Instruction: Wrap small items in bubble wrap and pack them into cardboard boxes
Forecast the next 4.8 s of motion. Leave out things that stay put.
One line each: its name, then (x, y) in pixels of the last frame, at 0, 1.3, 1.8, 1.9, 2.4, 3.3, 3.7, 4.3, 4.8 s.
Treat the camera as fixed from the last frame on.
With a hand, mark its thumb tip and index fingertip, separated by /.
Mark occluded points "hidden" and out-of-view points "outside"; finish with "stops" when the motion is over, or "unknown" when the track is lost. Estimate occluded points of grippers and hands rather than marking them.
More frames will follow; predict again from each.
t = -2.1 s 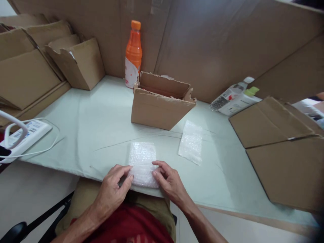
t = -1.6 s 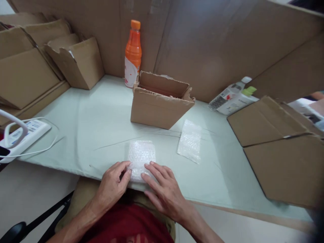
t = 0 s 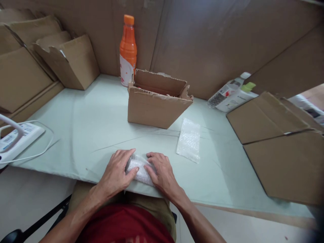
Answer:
small folded bubble wrap bundle: (140, 169) (152, 158) (159, 158) (159, 157) (159, 153) (163, 101) (157, 104) hidden hidden
left hand: (135, 166)/(136, 151) (146, 166)/(146, 147) (143, 106)/(150, 83) (141, 105)/(149, 94) (139, 116)/(144, 114) (138, 116)/(144, 113) (138, 116)/(144, 113) (135, 113)/(128, 97) (138, 117)/(131, 104)
right hand: (147, 165)/(146, 164) (155, 163)/(154, 161) (162, 157)/(159, 159) (163, 157)/(159, 158) (162, 154)/(158, 156) (175, 102)/(173, 106) (165, 106)/(163, 109) (181, 99)/(176, 100) (170, 126)/(174, 116)

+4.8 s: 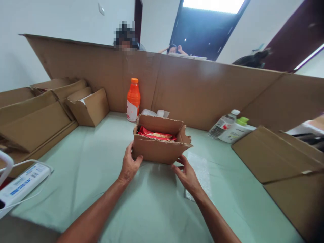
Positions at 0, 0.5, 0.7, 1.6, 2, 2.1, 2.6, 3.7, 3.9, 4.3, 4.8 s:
cardboard box with red snack packets: (160, 142) (135, 143) (102, 140) (55, 131) stops
left hand: (140, 155)/(134, 141) (119, 168)/(109, 153) (93, 167)/(79, 155) (76, 161)/(61, 152) (77, 162)/(70, 154) (78, 162)/(73, 154) (81, 164)/(81, 158) (94, 167)/(95, 160) (116, 160)/(117, 153) (148, 154)/(148, 146) (166, 185)/(166, 168)
right hand: (172, 164)/(175, 153) (150, 159)/(152, 148) (123, 150)/(125, 138) (88, 140)/(87, 130) (90, 139)/(88, 130) (90, 138)/(88, 131) (86, 147)/(84, 142) (117, 208)/(116, 191) (117, 208)/(116, 191) outside/(100, 234) outside

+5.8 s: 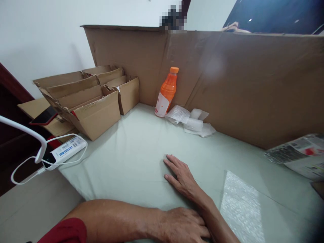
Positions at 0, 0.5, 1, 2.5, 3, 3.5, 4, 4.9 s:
flat bubble wrap sheet: (242, 207) (242, 207) (242, 207) (245, 221) (252, 230) (250, 216) (225, 171) (202, 128)
left hand: outside outside (182, 175)/(185, 174) outside (197, 186)/(199, 173) outside/(236, 239) outside/(236, 234) outside
right hand: (166, 174)/(163, 160) (165, 173)/(162, 160) (168, 170)/(162, 161) (254, 212)/(263, 209) (254, 216)/(252, 213) (255, 199)/(254, 199) unknown

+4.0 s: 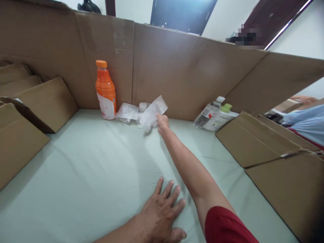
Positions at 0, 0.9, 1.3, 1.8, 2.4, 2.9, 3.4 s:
flat bubble wrap sheet: (171, 154) (147, 118) stops
cardboard box with white carton: (291, 192) outside (298, 225) (161, 239) (159, 192) (164, 168) (172, 170)
left hand: (191, 238)/(187, 201) outside/(201, 238) outside (100, 222)/(97, 190) (112, 230)/(112, 197) (126, 198)/(126, 170) (125, 207)/(125, 176)

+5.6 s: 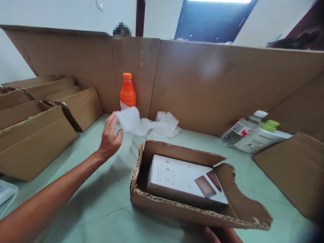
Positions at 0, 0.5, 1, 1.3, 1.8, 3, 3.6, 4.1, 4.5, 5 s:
long bubble wrap strip: (133, 122) hidden hidden outside outside (77, 242) outside outside outside outside
left hand: (121, 130)/(122, 114) outside unknown

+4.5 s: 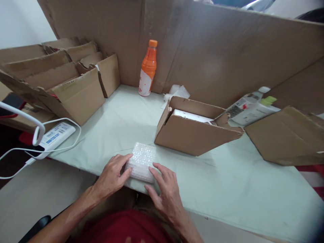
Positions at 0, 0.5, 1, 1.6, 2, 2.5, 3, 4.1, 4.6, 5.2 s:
cardboard box with white carton: (193, 127) (193, 127) (193, 127) (193, 127) (193, 127) (192, 131) (190, 129) (187, 129) (189, 130) (190, 130)
long bubble wrap strip: (141, 163) (142, 162) (144, 175) (157, 178) (173, 173) (234, 104) (185, 109) (175, 107) (171, 112) (177, 113)
left hand: (129, 167)/(134, 156) (130, 169)/(127, 154) (143, 177)/(140, 158) (150, 187)/(163, 176) (160, 164)/(163, 153) (158, 130)/(158, 126) (158, 131)/(159, 126) (158, 131)/(161, 128) stops
right hand: (149, 183)/(147, 169) (147, 171)/(146, 162) (151, 178)/(154, 159) (163, 188)/(163, 162) (185, 174)/(184, 172) (252, 100)/(256, 95) (192, 104)/(193, 103) (172, 107)/(168, 105) (170, 113)/(165, 112) (180, 107)/(174, 106)

